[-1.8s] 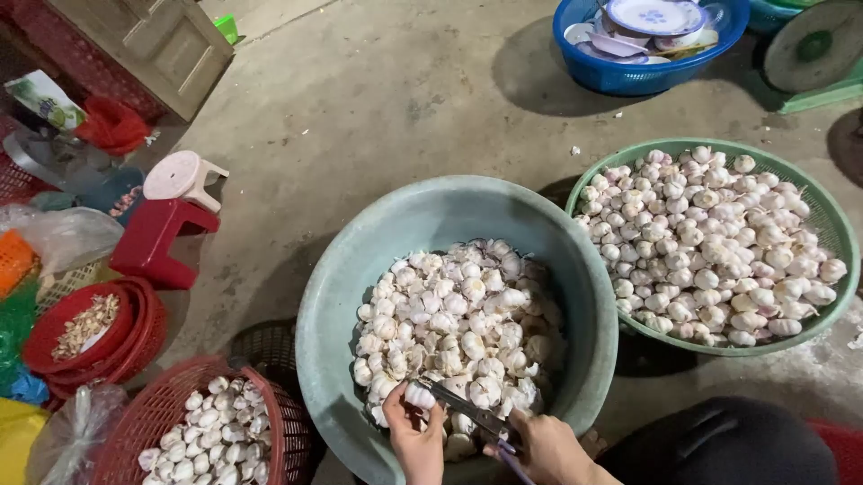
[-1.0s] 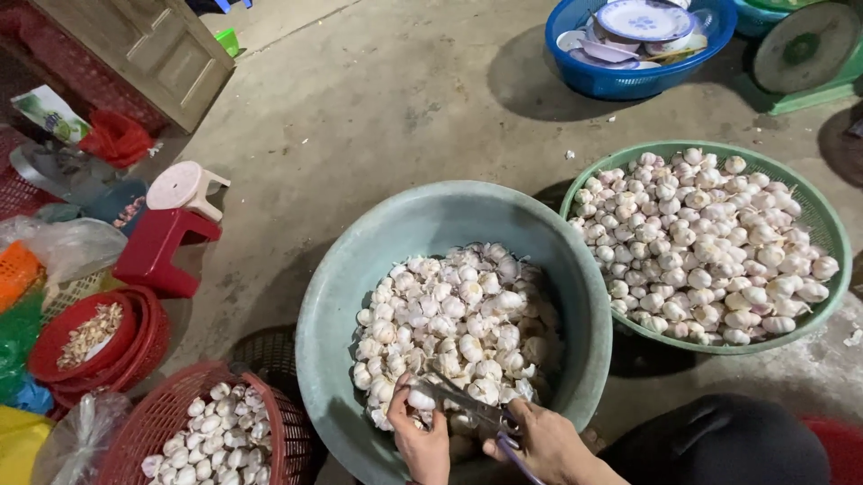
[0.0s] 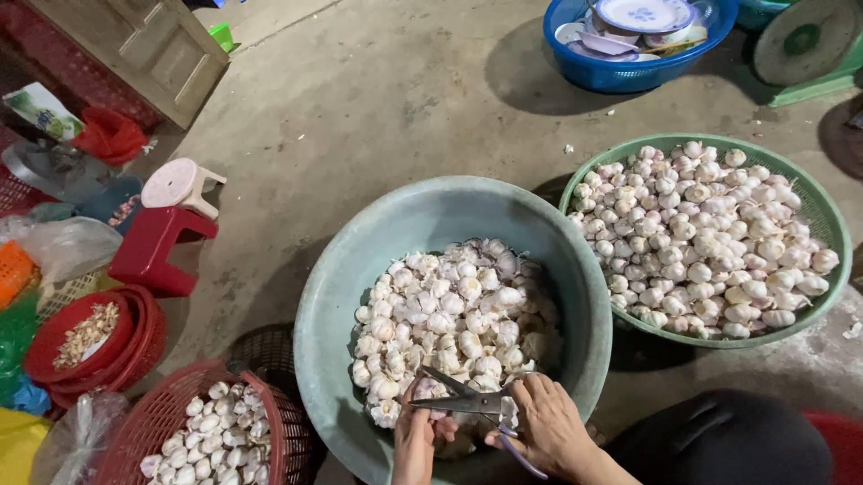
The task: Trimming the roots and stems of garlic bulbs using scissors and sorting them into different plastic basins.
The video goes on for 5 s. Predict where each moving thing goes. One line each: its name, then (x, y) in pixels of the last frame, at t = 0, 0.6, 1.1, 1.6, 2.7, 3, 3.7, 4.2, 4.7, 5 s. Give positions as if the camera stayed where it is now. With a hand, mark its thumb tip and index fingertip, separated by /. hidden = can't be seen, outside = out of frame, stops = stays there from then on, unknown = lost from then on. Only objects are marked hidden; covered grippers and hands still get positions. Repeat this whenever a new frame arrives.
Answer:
metal scissors: (483, 403) (507, 385) (678, 344) hidden (550, 366) (513, 374) (499, 387) (505, 382) (516, 377) (516, 377)
white garlic bulb: (429, 396) (452, 405) (655, 344) hidden hidden hidden hidden hidden hidden hidden
white garlic bulb: hidden hidden hidden hidden hidden hidden (410, 367) (418, 374) (467, 404) (474, 414)
left hand: (423, 400)/(422, 376) (435, 397)/(462, 395) (406, 371)/(396, 347) (416, 354)/(422, 353) outside (364, 397)/(349, 378) (411, 388)/(400, 355) (428, 388)/(413, 357) (469, 425)/(458, 386) (479, 425)/(471, 392)
right hand: (484, 434)/(514, 397) (484, 400)/(502, 399) (655, 358)/(675, 339) (784, 422)/(804, 409) (539, 397)/(542, 381) (520, 401)/(535, 381) (512, 417)/(526, 387) (530, 404)/(532, 398) (488, 413)/(493, 393) (490, 422)/(493, 414)

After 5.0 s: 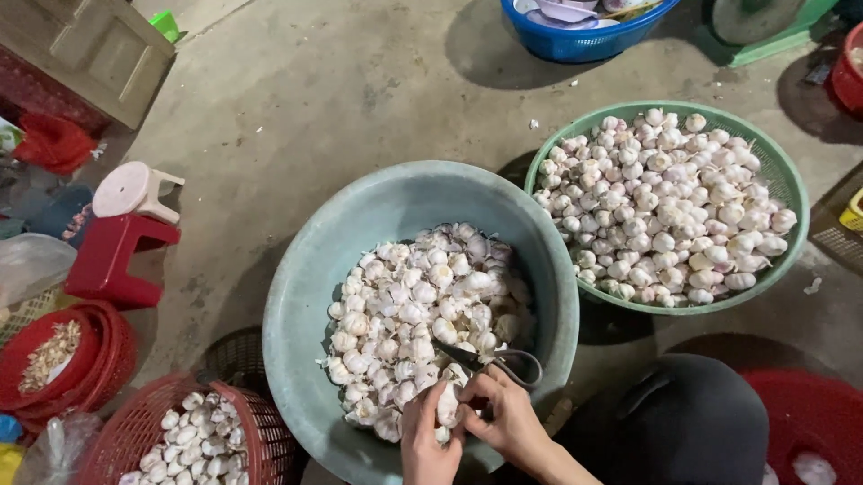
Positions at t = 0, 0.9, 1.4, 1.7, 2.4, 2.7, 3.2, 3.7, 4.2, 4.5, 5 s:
metal scissors: (485, 362) (485, 362) (485, 362) (485, 362) (485, 362) (485, 362) (485, 362) (485, 362) (485, 362) (487, 369) (475, 387)
white garlic bulb: (448, 406) (459, 423) (472, 431) (479, 430) (462, 403) (458, 404) (461, 404) (482, 434) (478, 410) (434, 408) (389, 415)
left hand: (454, 415)/(444, 383) (435, 415)/(450, 386) (449, 421)/(456, 393) (453, 423)/(460, 391) (440, 400)/(448, 380) (426, 400)/(446, 377) (460, 416)/(446, 378) (468, 416)/(477, 392) (480, 426)/(467, 394) (422, 412)/(426, 384) (361, 407)/(396, 400)
right hand: (464, 411)/(466, 404) (459, 414)/(453, 403) (472, 401)/(477, 415) (478, 391)/(467, 407) (461, 414)/(459, 381) (470, 404)/(459, 393) (468, 389)/(464, 360) (482, 383)/(466, 399) (493, 374)/(484, 392) (502, 375)/(505, 367) (477, 412)/(503, 387)

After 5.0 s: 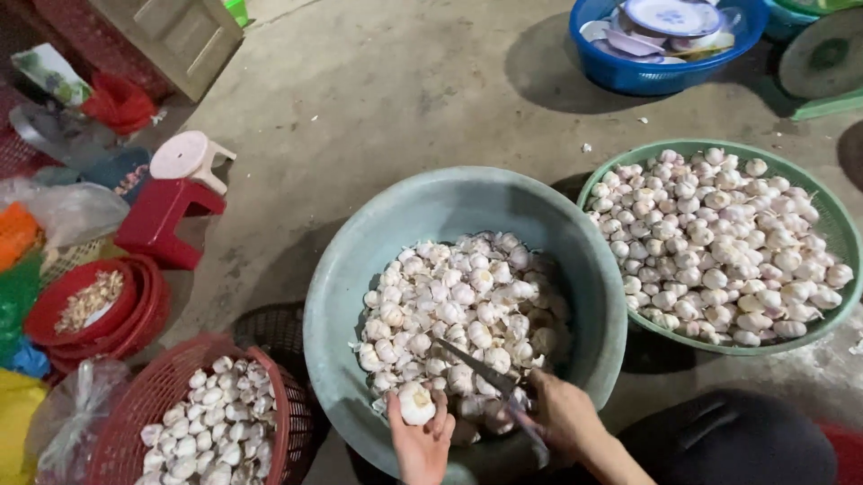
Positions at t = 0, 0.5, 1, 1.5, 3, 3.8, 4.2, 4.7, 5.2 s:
metal scissors: (507, 389) (482, 415) (740, 382) hidden (488, 402) (523, 362) stops
white garlic bulb: (417, 404) (424, 406) (704, 395) hidden hidden hidden hidden hidden hidden
white garlic bulb: hidden hidden hidden (413, 345) (436, 389) (487, 397) (472, 383) (494, 386) (492, 401)
left hand: (391, 392)/(426, 391) (398, 390)/(423, 403) (455, 349)/(461, 320) (415, 350)/(414, 340) (444, 385)/(434, 373) (487, 403)/(488, 376) (475, 392)/(464, 378) (492, 397)/(483, 375) (490, 408)/(490, 380)
right hand: (504, 415)/(532, 395) (483, 450)/(516, 421) (693, 412)/(673, 387) (801, 461)/(826, 437) (487, 432)/(525, 417) (500, 409)/(502, 396) (515, 404)/(514, 399) (510, 382)/(497, 375) (503, 383)/(496, 401)

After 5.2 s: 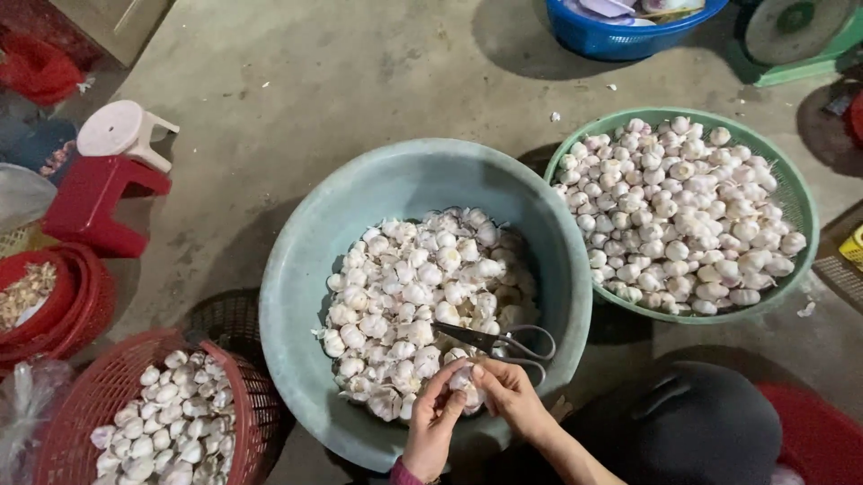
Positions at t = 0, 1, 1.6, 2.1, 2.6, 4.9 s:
metal scissors: (495, 344) (495, 344) (495, 344) (495, 344) (496, 338) (426, 369)
white garlic bulb: (465, 384) (478, 380) (448, 373) (458, 386) (411, 382) (210, 453)
left hand: (463, 392)/(464, 362) (453, 376)/(464, 364) (429, 372)/(434, 357) (443, 383)/(458, 372) (412, 385)/(411, 363) (217, 465)/(215, 447)
right hand: (476, 366)/(470, 383) (488, 386)/(488, 393) (465, 394)/(467, 364) (475, 381)/(475, 379) (520, 355)/(521, 348) (435, 397)/(445, 370)

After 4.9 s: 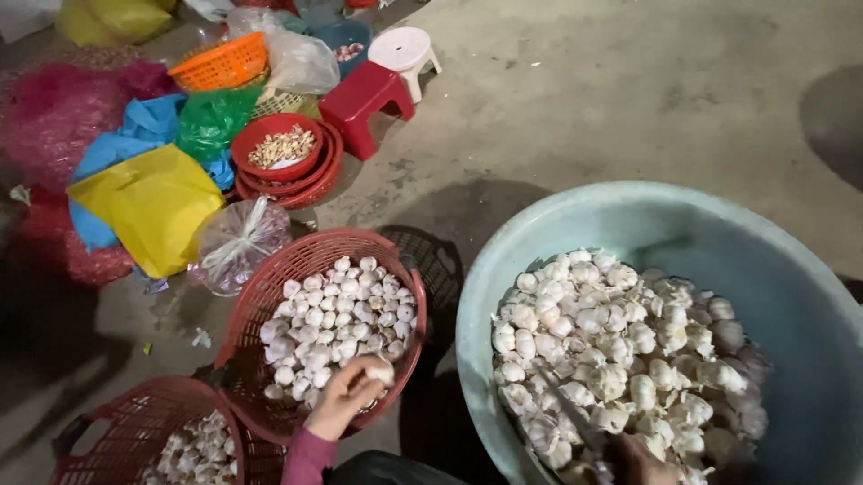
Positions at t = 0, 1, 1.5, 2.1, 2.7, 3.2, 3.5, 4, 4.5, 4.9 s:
metal scissors: (591, 434) (544, 453) (544, 461) (545, 469) (599, 483) (701, 464) (738, 481) stops
white garlic bulb: (380, 373) (473, 411) hidden hidden hidden hidden hidden hidden hidden hidden
white garlic bulb: hidden hidden hidden hidden hidden hidden (595, 409) (632, 461) (618, 452) (620, 474)
left hand: (381, 388)/(386, 371) (475, 439)/(486, 438) (370, 370)/(385, 363) (424, 399)/(434, 381) (438, 390)/(443, 376) (576, 397)/(562, 371) (598, 427)/(602, 401) (605, 457)/(619, 437) (584, 449)/(580, 424) (602, 468)/(603, 441)
right hand: (583, 467)/(604, 446) (531, 472)/(555, 468) unknown

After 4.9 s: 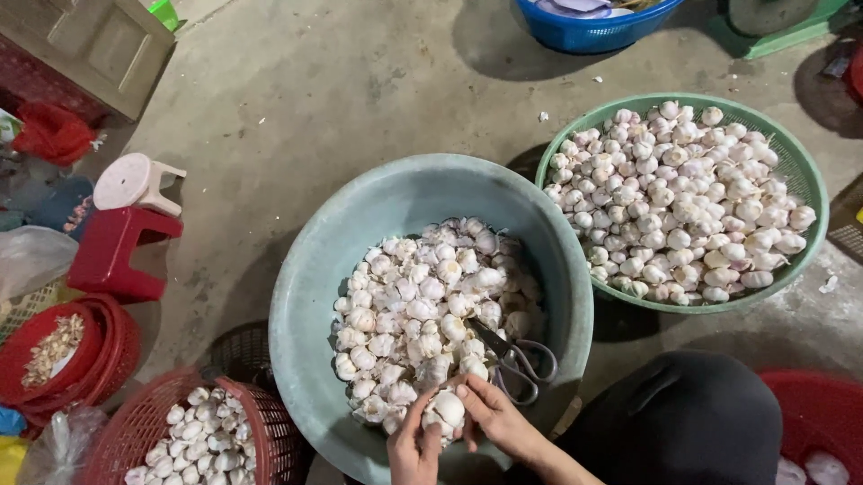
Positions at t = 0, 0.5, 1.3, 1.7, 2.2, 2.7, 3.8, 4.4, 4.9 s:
white garlic bulb: (446, 410) (447, 424) (455, 399) (443, 406) (435, 402) (443, 419) (442, 422) (443, 423) outside
left hand: (434, 416)/(434, 392) (421, 407)/(431, 409) (453, 411)/(455, 412) (443, 417)/(443, 379) (412, 398)/(423, 374) (423, 410)/(438, 397) (426, 409)/(437, 403) (429, 407)/(446, 402) outside
right hand: (455, 389)/(444, 397) (452, 387)/(449, 409) (465, 374)/(455, 416) (450, 385)/(443, 400) (435, 425)/(436, 385) (453, 407)/(453, 406) (468, 421)/(461, 414) (454, 427)/(460, 417) (517, 367)/(518, 352)

